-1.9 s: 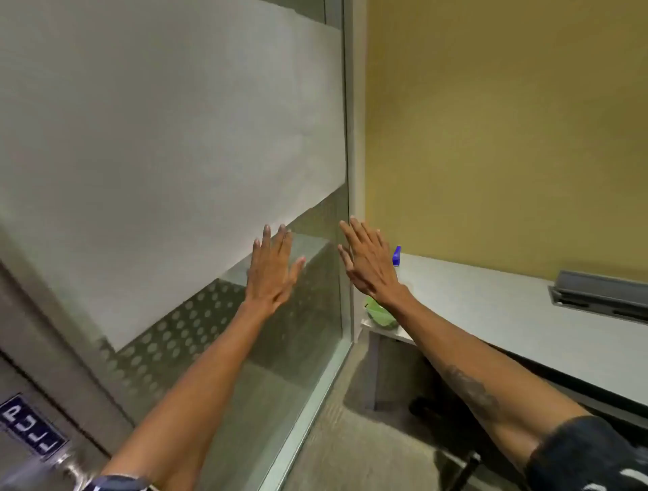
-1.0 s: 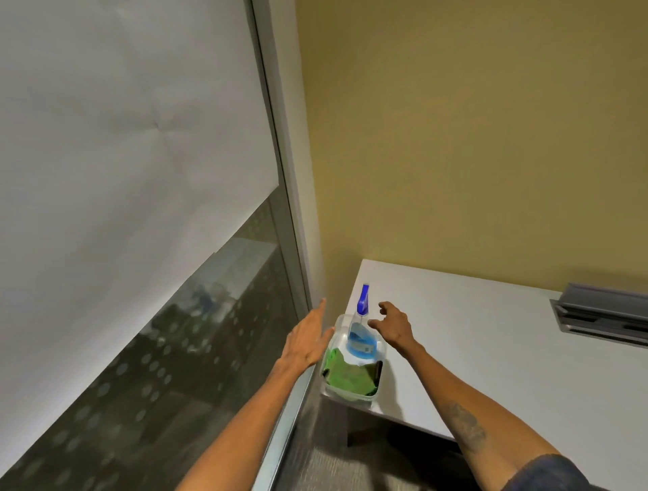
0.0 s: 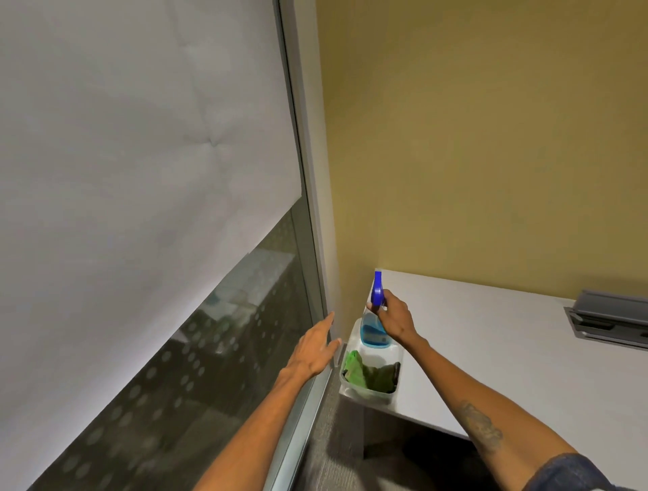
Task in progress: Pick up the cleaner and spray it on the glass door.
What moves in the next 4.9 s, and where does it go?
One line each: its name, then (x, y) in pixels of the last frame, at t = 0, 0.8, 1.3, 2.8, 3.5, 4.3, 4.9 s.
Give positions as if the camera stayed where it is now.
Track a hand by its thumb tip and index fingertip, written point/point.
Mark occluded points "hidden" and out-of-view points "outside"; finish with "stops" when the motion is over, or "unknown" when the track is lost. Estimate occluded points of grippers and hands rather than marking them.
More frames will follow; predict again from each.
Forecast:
spray bottle of blue cleaner: (375, 317) outside hidden hidden hidden hidden hidden
left hand: (342, 342)/(331, 311) outside unknown
right hand: (369, 305)/(375, 304) outside/(113, 457) unknown

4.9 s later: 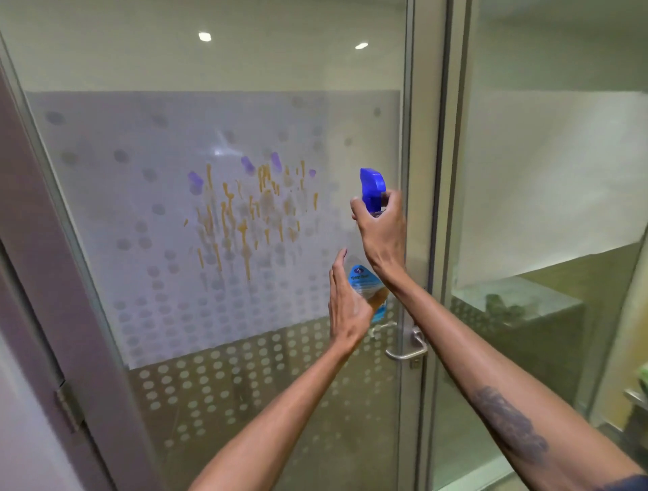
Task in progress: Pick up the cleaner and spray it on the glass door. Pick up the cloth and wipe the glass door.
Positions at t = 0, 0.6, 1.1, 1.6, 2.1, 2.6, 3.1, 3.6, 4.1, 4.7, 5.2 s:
spray bottle of blue cleaner: (370, 258) (524, 261) outside outside outside outside outside stops
left hand: (389, 290)/(344, 250) (569, 294)/(508, 252) outside/(636, 294) outside outside outside outside outside outside outside outside
right hand: (355, 201)/(370, 202) (539, 212)/(542, 218) outside outside outside outside outside outside outside outside outside

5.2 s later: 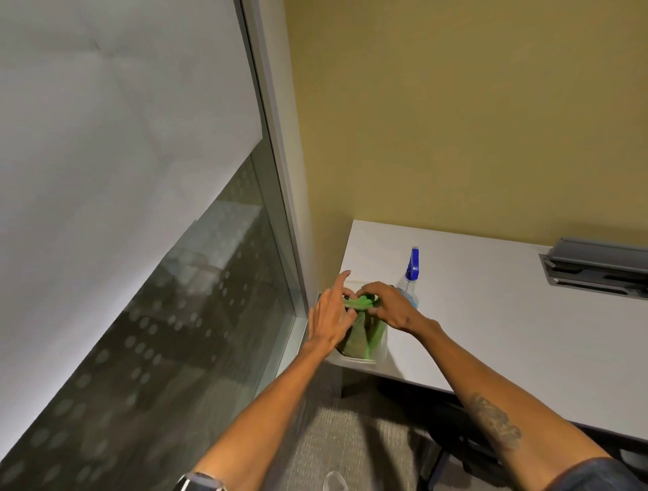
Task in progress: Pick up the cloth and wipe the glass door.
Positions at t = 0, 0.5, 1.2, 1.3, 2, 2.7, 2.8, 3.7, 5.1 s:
green cloth with black trim: (361, 326) (379, 380) outside outside hidden hidden hidden hidden hidden
left hand: (352, 309)/(349, 273) (370, 356)/(350, 315) outside unknown
right hand: (366, 309)/(361, 298) (400, 353)/(384, 339) outside outside unknown

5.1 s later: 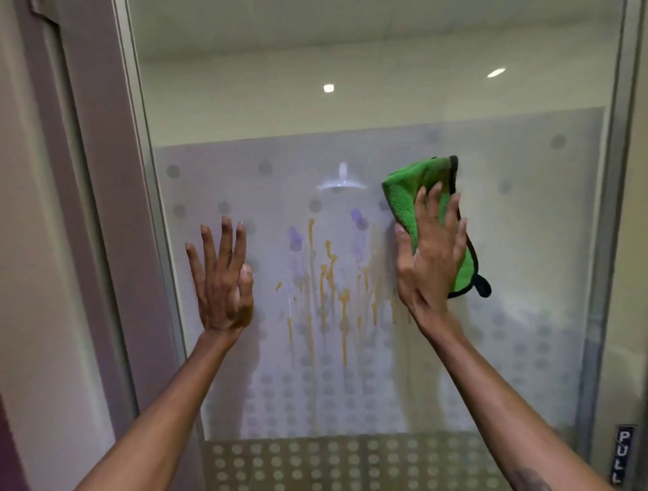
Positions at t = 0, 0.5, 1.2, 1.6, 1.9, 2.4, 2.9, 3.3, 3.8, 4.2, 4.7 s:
green cloth with black trim: (431, 227) (385, 303) (325, 306) (373, 254) (313, 284) (363, 379) (337, 315) (330, 440) (453, 424) (383, 323) (450, 406)
left hand: (242, 263)/(234, 227) (237, 271)/(234, 233) (238, 272)/(231, 233) (240, 269)/(228, 233) (239, 266)/(229, 232) (238, 267)/(229, 233) (240, 265)/(229, 232) (243, 270)/(226, 242) (241, 276)/(224, 247) stops
right hand: (397, 227)/(422, 190) (366, 320)/(369, 278) (309, 333)/(294, 295) (344, 258)/(352, 215) (289, 302)/(281, 264) (362, 388)/(336, 364) (315, 330)/(305, 301) (329, 462)/(294, 445) (455, 432)/(416, 408) (359, 341)/(346, 315) (436, 419)/(426, 388)

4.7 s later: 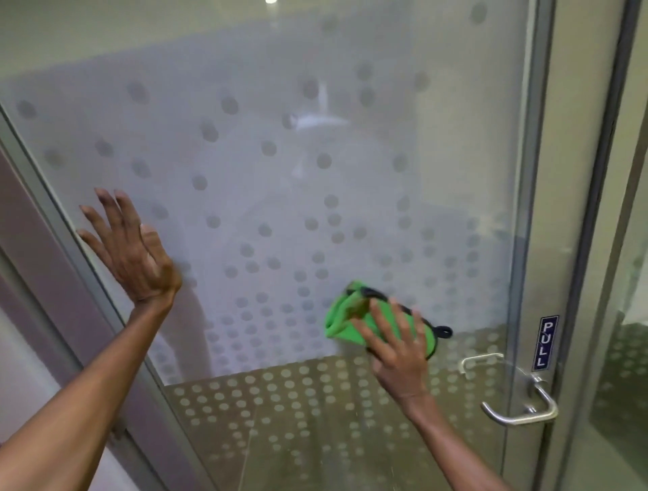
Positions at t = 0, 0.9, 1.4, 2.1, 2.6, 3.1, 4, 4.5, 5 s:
green cloth with black trim: (382, 322) (357, 321) (428, 138) (499, 157) (337, 257) (450, 64) (435, 73) (236, 92) (96, 135)
left hand: (136, 227)/(109, 194) (138, 226)/(111, 194) (141, 227)/(112, 199) (140, 227)/(113, 200) (142, 227)/(115, 199) (144, 227)/(117, 202) (143, 225)/(116, 198) (141, 226)/(118, 197) (129, 224)/(118, 204)
right hand: (373, 335)/(356, 309) (362, 334)/(333, 311) (397, 130)/(414, 94) (465, 143)/(480, 110) (336, 267)/(304, 249) (400, 64)/(410, 16) (403, 58)/(419, 14) (198, 101)/(186, 41) (88, 155)/(31, 114)

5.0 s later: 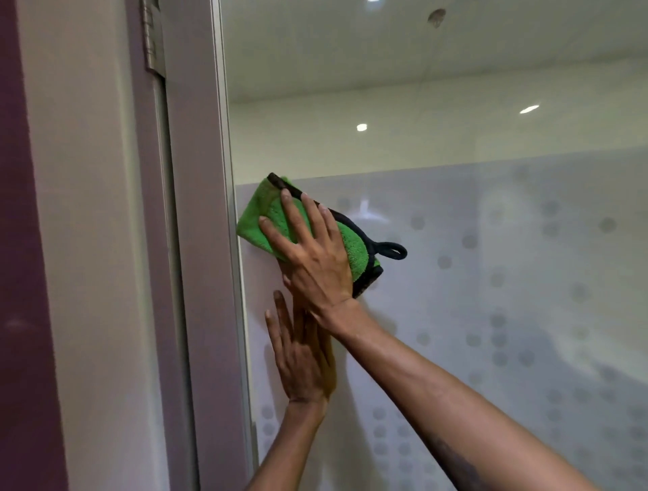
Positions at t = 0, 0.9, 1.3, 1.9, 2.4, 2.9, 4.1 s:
green cloth with black trim: (309, 235) outside (616, 207) (318, 231) (392, 280) outside (408, 374)
left hand: (319, 317)/(298, 293) (315, 321)/(298, 290) (315, 321)/(287, 295) (303, 320)/(272, 301) (303, 323)/(277, 295) (306, 324)/(282, 294) (300, 323)/(281, 292)
right hand: (296, 250)/(271, 215) outside (564, 200)/(584, 159) (306, 243)/(272, 221) (394, 291)/(351, 288) outside (417, 384)/(384, 386)

